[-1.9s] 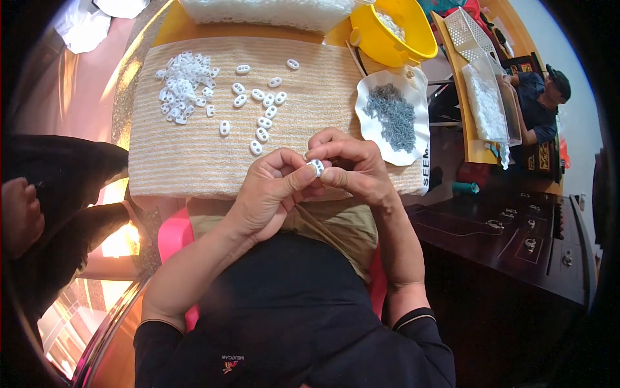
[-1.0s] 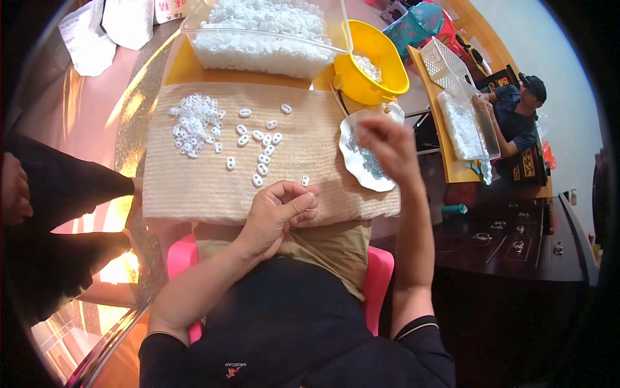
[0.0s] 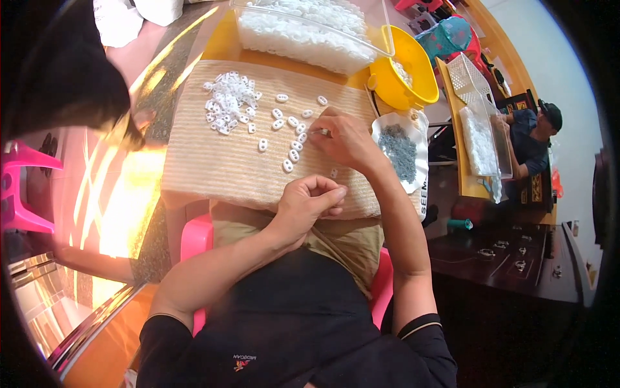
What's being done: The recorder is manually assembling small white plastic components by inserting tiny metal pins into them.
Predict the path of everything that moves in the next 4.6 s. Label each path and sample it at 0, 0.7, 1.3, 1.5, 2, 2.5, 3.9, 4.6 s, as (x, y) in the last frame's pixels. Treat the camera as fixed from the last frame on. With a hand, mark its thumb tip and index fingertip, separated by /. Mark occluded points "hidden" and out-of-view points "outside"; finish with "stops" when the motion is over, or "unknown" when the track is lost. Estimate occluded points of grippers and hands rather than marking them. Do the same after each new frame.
white oval two-hole plastic shell: (322, 132) (326, 144) stops
small white plastic insert: (333, 173) (332, 172) (338, 184) (339, 189) (340, 191) (341, 195) (342, 198) (342, 192)
tiny metal spring pin: hidden hidden hidden hidden hidden hidden (390, 156) (342, 188)
left hand: (340, 192)/(340, 191) (323, 174)/(325, 175) (333, 182)/(333, 180) (333, 180)/(332, 179) (334, 185)/(335, 185) (334, 188)/(334, 184) stops
right hand: (318, 137)/(316, 131) (339, 176)/(338, 167) (338, 187)/(337, 185) (340, 192)/(336, 184) (338, 195)/(339, 188) (393, 157)/(395, 144) (393, 162)/(394, 159) (348, 193)/(346, 190)

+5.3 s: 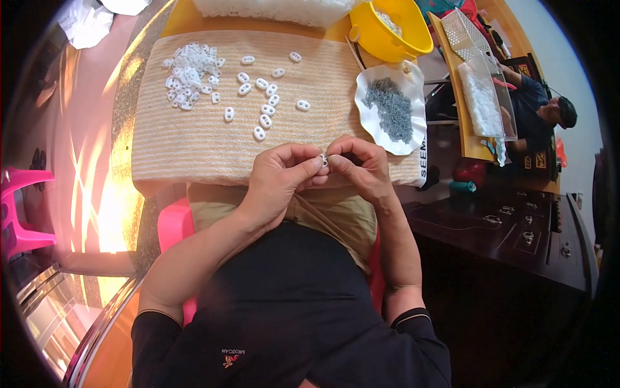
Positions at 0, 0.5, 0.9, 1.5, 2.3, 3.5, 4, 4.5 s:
small white plastic insert: (324, 161) (323, 162) (322, 163) (324, 162) (314, 151) (308, 143) stops
tiny metal spring pin: (325, 155) (324, 156) (322, 159) (323, 158) (312, 146) (306, 137) stops
left hand: (318, 159)/(321, 154) (320, 160)/(322, 158) (319, 164)/(321, 159) (321, 163)/(323, 157) (309, 151)/(311, 145) (300, 143)/(301, 135) stops
right hand: (332, 159)/(330, 156) (329, 161)/(328, 163) (327, 162)/(327, 167) (330, 159)/(325, 164) (331, 131)/(330, 121) (320, 112)/(315, 104) (323, 107)/(316, 103) (319, 111)/(315, 109)

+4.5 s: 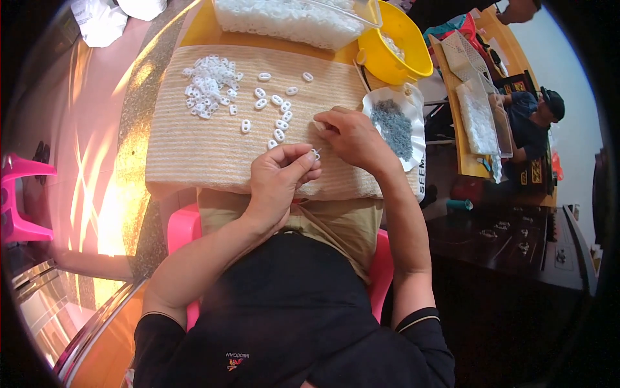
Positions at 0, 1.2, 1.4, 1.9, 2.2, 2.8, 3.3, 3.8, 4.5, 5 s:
right hand: (328, 128)/(323, 126) (331, 159)/(323, 143) stops

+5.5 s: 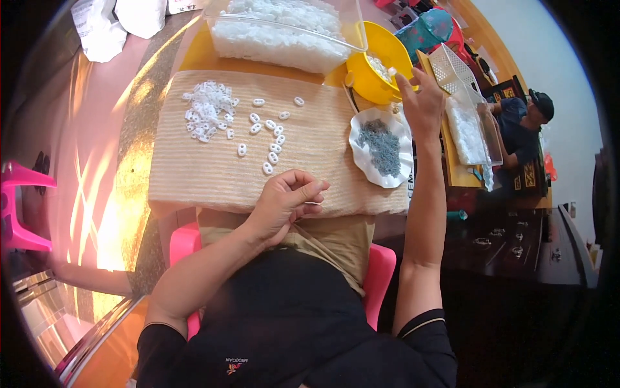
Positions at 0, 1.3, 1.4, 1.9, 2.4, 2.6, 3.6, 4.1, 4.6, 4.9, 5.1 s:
bunch of small white plastic inserts: hidden hidden hidden (233, 131) (234, 132) (229, 125) (216, 128) (216, 131) (217, 131) (227, 120) (267, 117)
left hand: (316, 182)/(315, 184) (334, 203)/(331, 203) (334, 204)/(332, 204) (333, 203)/(332, 205) (334, 203)/(332, 205) (335, 204)/(333, 206) (333, 196)/(331, 199) (332, 196)/(330, 198) (330, 196)/(331, 198) (331, 196)/(330, 198) (333, 200)/(332, 200)
right hand: (399, 79)/(409, 73) (263, 138)/(262, 129) (251, 134)/(251, 126) (240, 136)/(245, 132) (238, 136)/(238, 132) (233, 128)/(232, 124) (223, 130)/(223, 125) (226, 130)/(223, 128) (227, 130)/(230, 128) (231, 124)/(225, 119) (270, 123)/(266, 118)

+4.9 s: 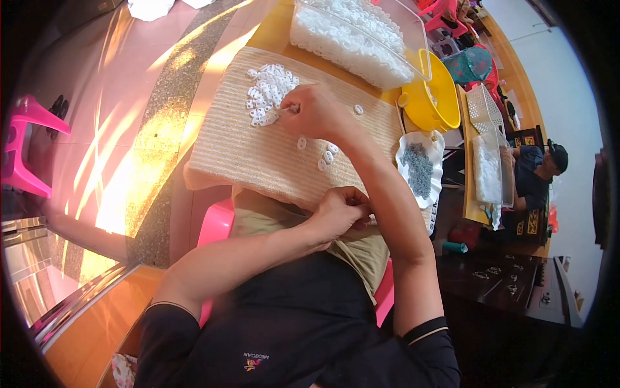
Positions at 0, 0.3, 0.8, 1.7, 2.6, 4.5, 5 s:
bunch of small white plastic inserts: (293, 109) (335, 116) (373, 163) (363, 166) stops
right hand: (292, 113)/(286, 107) (332, 123)/(328, 117) (365, 167)/(362, 157) (375, 171)/(375, 162) (367, 174)/(370, 171) (409, 181)/(411, 175) (410, 174)/(408, 169)

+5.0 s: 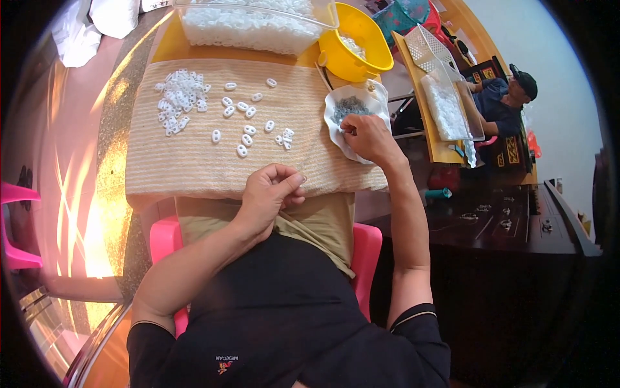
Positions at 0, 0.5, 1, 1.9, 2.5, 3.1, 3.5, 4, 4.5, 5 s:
tiny metal spring pin: hidden hidden (348, 135) (314, 180) (313, 182) (312, 180) (311, 179) (311, 177) (307, 170) (307, 170)
left hand: (300, 176)/(298, 176) (299, 175)/(297, 175) (299, 177)/(297, 176) (306, 176)/(313, 184) (309, 181)/(311, 191) (305, 178)/(306, 182) (301, 172)/(303, 178) (303, 175)/(308, 183) (304, 174)/(308, 182) (302, 176)/(304, 172)
right hand: (350, 131)/(347, 127) (349, 137)/(347, 133) (351, 137)/(352, 133) (319, 182)/(319, 178) (317, 188)/(316, 184) (312, 179)/(310, 179) (330, 162)/(329, 161) (318, 176)/(316, 168) (312, 178)/(308, 175) (315, 171)/(311, 169)

